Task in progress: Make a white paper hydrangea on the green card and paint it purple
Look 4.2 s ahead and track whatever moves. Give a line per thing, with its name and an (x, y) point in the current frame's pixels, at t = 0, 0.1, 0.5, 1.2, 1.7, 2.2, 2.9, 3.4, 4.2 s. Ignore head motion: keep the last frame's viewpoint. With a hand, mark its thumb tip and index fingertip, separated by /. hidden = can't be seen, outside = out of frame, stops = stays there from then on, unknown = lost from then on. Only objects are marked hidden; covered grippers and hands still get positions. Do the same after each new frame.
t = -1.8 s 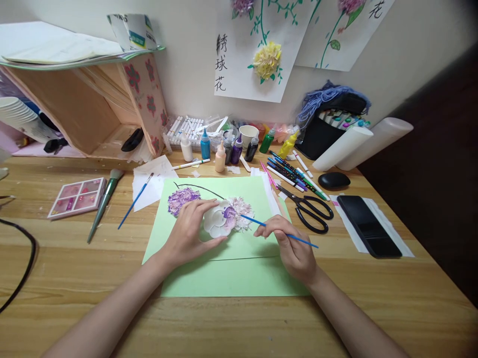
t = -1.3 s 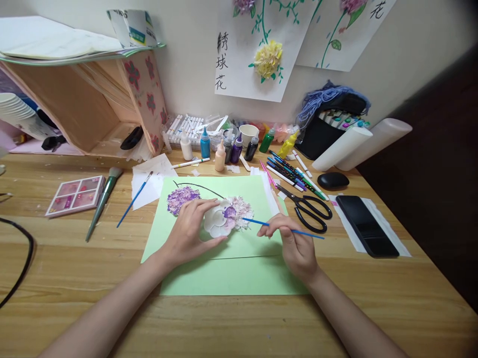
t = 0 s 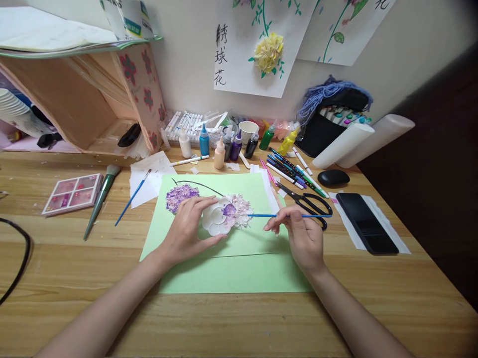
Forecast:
white flower-shaped paint palette: (218, 217) (219, 217) (218, 216) (210, 205) (210, 204) (210, 205) (218, 215) stops
thin blue paintbrush: (284, 216) (282, 216) (292, 211) (289, 205) (290, 205) (290, 205) (281, 222) (280, 228) (278, 227)
left hand: (222, 231)/(218, 201) (222, 231)/(218, 201) (221, 230)/(216, 200) (216, 217)/(206, 190) (216, 217)/(206, 190) (216, 217)/(207, 189) (222, 229)/(216, 198) (225, 233)/(219, 201) (224, 234)/(219, 203)
right hand: (292, 209)/(276, 222) (291, 211)/(275, 223) (305, 202)/(289, 216) (300, 193)/(293, 208) (301, 194)/(292, 209) (301, 194)/(291, 209) (286, 221)/(273, 225) (280, 228)/(267, 236) (280, 224)/(269, 237)

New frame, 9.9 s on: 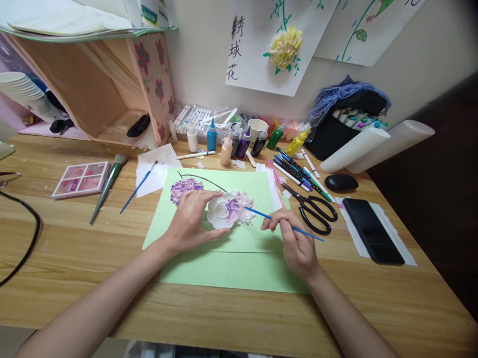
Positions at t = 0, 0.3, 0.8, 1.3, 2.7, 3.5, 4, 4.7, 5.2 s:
thin blue paintbrush: (280, 222) (277, 222) (276, 227) (275, 229) (291, 219) (310, 209) (300, 212) (302, 217) (286, 223)
right hand: (279, 221)/(269, 232) (280, 221)/(270, 232) (278, 223)/(268, 235) (276, 225)/(266, 238) (295, 216)/(291, 220) (313, 209)/(307, 213) (303, 208)/(296, 217) (305, 215)/(297, 220) (284, 223)/(273, 229)

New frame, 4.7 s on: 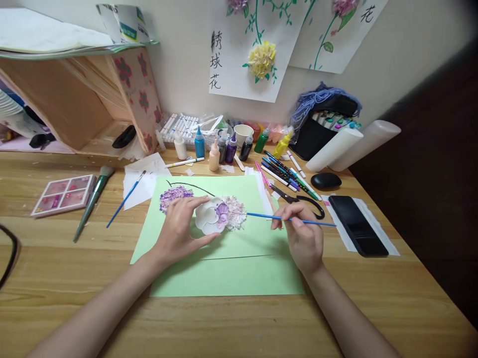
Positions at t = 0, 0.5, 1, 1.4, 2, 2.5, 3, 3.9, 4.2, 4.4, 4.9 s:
white flower-shaped paint palette: (212, 216) (212, 217) (213, 218) (213, 217) (199, 206) (199, 206) (197, 204) (198, 205) (199, 205) (198, 205) (204, 209)
thin blue paintbrush: (287, 219) (272, 225) (265, 232) (267, 229) (270, 219) (269, 223) (267, 221) (271, 220) (271, 218) (272, 217) (286, 219)
left hand: (216, 229)/(209, 200) (217, 232)/(210, 202) (218, 233)/(211, 203) (217, 231)/(211, 202) (209, 219)/(196, 190) (209, 219)/(195, 191) (207, 217)/(194, 189) (208, 217)/(195, 190) (208, 218)/(196, 190) (208, 218)/(196, 190) (211, 223)/(201, 194)
right hand: (290, 216)/(283, 221) (270, 226)/(261, 233) (265, 233)/(256, 238) (269, 227)/(260, 232) (272, 218)/(263, 224) (271, 220)/(263, 227) (271, 218)/(262, 226) (271, 220)/(261, 226) (272, 219)/(262, 224) (271, 218)/(262, 224) (286, 220)/(275, 223)

